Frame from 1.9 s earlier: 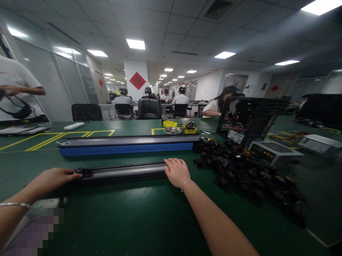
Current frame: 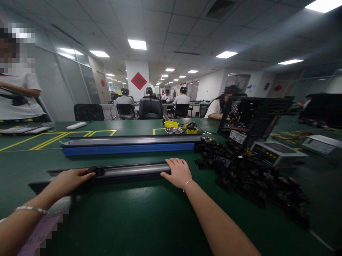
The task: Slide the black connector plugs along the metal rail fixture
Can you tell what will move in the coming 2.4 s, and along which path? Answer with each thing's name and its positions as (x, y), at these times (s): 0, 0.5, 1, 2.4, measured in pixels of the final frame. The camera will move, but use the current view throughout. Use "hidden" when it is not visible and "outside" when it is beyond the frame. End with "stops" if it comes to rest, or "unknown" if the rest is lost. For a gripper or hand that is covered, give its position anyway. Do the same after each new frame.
black connector plug: (96, 171) (100, 171) hidden (121, 169)

